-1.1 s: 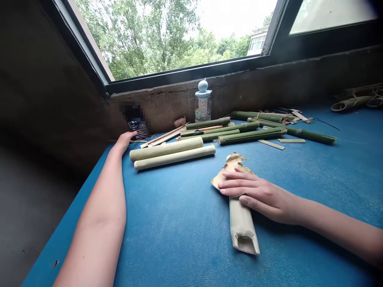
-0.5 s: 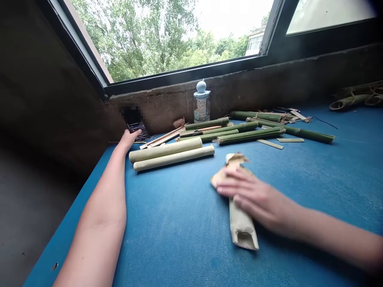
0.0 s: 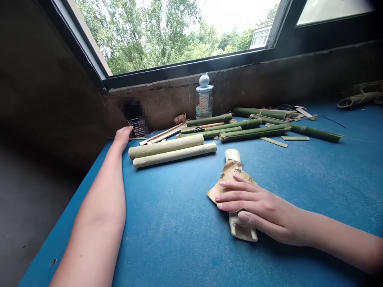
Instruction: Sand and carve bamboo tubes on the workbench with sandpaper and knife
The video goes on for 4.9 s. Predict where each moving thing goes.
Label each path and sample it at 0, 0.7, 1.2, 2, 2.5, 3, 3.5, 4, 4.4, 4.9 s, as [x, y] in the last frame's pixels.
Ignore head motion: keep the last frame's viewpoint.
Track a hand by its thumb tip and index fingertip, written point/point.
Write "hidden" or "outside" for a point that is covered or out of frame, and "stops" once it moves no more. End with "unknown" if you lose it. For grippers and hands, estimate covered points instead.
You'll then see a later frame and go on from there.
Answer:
worn tan sandpaper sheet: [229, 183] [230, 189] [234, 167] [226, 187] [236, 154] [226, 184] [226, 196] [226, 197] [228, 189] [230, 171]
short pale notched bamboo tube: [238, 195] [239, 196] [240, 171] [232, 175] [234, 182] [237, 226] [240, 216] [239, 218] [242, 216] [250, 217]
left hand: [134, 126]/[134, 129] [147, 133]/[133, 125] [142, 132]/[134, 127] [135, 126]/[133, 125] stops
right hand: [240, 212]/[219, 205] [244, 227]/[219, 218] [244, 191]/[224, 185] [240, 221]/[221, 223] [240, 176]/[224, 165] [235, 222]/[213, 206] [239, 232]/[217, 225] [240, 227]/[217, 222] [240, 226]/[219, 222] [237, 203]/[219, 200]

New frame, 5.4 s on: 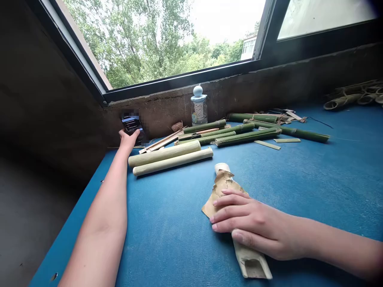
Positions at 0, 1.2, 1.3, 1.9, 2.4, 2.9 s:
worn tan sandpaper sheet: [223, 195] [225, 167] [222, 202] [225, 170] [227, 174] [226, 173]
short pale notched bamboo tube: [238, 219] [245, 214] [238, 221] [242, 200] [236, 181] [236, 179]
left hand: [135, 129]/[127, 126] [135, 132]/[134, 132] [136, 133]/[136, 133] [137, 135]/[135, 134] [136, 132]/[131, 129] [129, 120]/[127, 121]
right hand: [234, 229]/[215, 226] [234, 209]/[216, 206] [236, 222]/[217, 220] [234, 202]/[219, 203] [236, 191]/[224, 197] [236, 187]/[224, 192]

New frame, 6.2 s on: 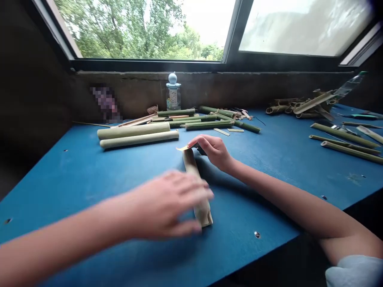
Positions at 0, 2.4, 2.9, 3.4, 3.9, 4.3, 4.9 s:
worn tan sandpaper sheet: [188, 147] [180, 145] [167, 179] [181, 145] [167, 178] [178, 149] hidden
short pale notched bamboo tube: [196, 183] [159, 167] [161, 168] [160, 163] [165, 172] [169, 170] [205, 138]
right hand: [198, 147]/[186, 151] [177, 171]/[168, 167] [173, 187]/[160, 180] [173, 180]/[163, 172] [171, 193]/[157, 183] [177, 176]/[165, 171] [212, 126]/[208, 135]

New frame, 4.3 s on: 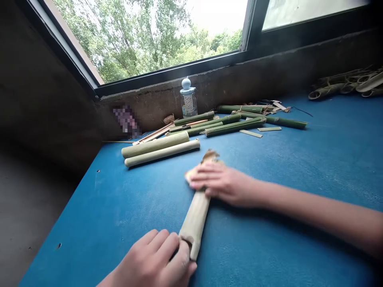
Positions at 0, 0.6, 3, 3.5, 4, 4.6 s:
worn tan sandpaper sheet: [203, 167] hidden [203, 172] [215, 198] [203, 168] [205, 171]
short pale notched bamboo tube: [199, 207] [228, 151] [239, 140] stops
long pale green bamboo tube: [163, 154] [163, 154] [206, 218] [206, 218] [195, 210] [200, 212]
left hand: [191, 261]/[187, 253] [223, 172]/[217, 167] [190, 284]/[205, 275] outside/[206, 276] [194, 284]/[196, 266] [191, 283]/[202, 266]
right hand: [207, 202]/[191, 194] [243, 134]/[236, 142] [205, 204]/[195, 194] [216, 256]/[189, 206] [215, 183]/[201, 172] [204, 190]/[194, 183]

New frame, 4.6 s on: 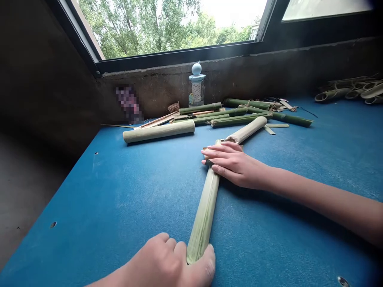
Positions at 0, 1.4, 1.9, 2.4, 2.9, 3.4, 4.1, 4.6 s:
worn tan sandpaper sheet: [214, 158] [202, 192] [220, 143] [222, 146] [212, 166] [210, 156] [232, 132] [232, 132]
long pale green bamboo tube: [208, 198] [206, 194] [198, 186] [203, 190] [198, 190] [198, 187] [208, 180] [210, 179]
left hand: [196, 265]/[208, 249] [205, 265]/[214, 242] [192, 235]/[187, 222] [195, 243]/[173, 239] [183, 231]/[164, 245] [179, 228]/[160, 246] [179, 235]/[161, 244] [184, 242]/[161, 247]
right hand: [212, 176]/[200, 170] [221, 224]/[200, 211] [218, 171]/[205, 165] [216, 173]/[202, 168] [214, 179]/[199, 172] [216, 177]/[201, 172] [201, 113]/[202, 109] [197, 120]/[197, 114]

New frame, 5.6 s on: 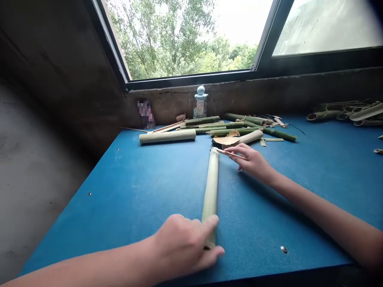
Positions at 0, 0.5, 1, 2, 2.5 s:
long pale green bamboo tube: [211, 191] [218, 195] stops
wooden-handled carving knife: [229, 153] [220, 155] [215, 152] stops
left hand: [221, 256]/[217, 222] [140, 118]/[134, 116] [148, 104]/[141, 103] [144, 105]/[138, 106] [146, 105]/[140, 103]
right hand: [229, 156]/[223, 153] [223, 162]/[215, 160] stops

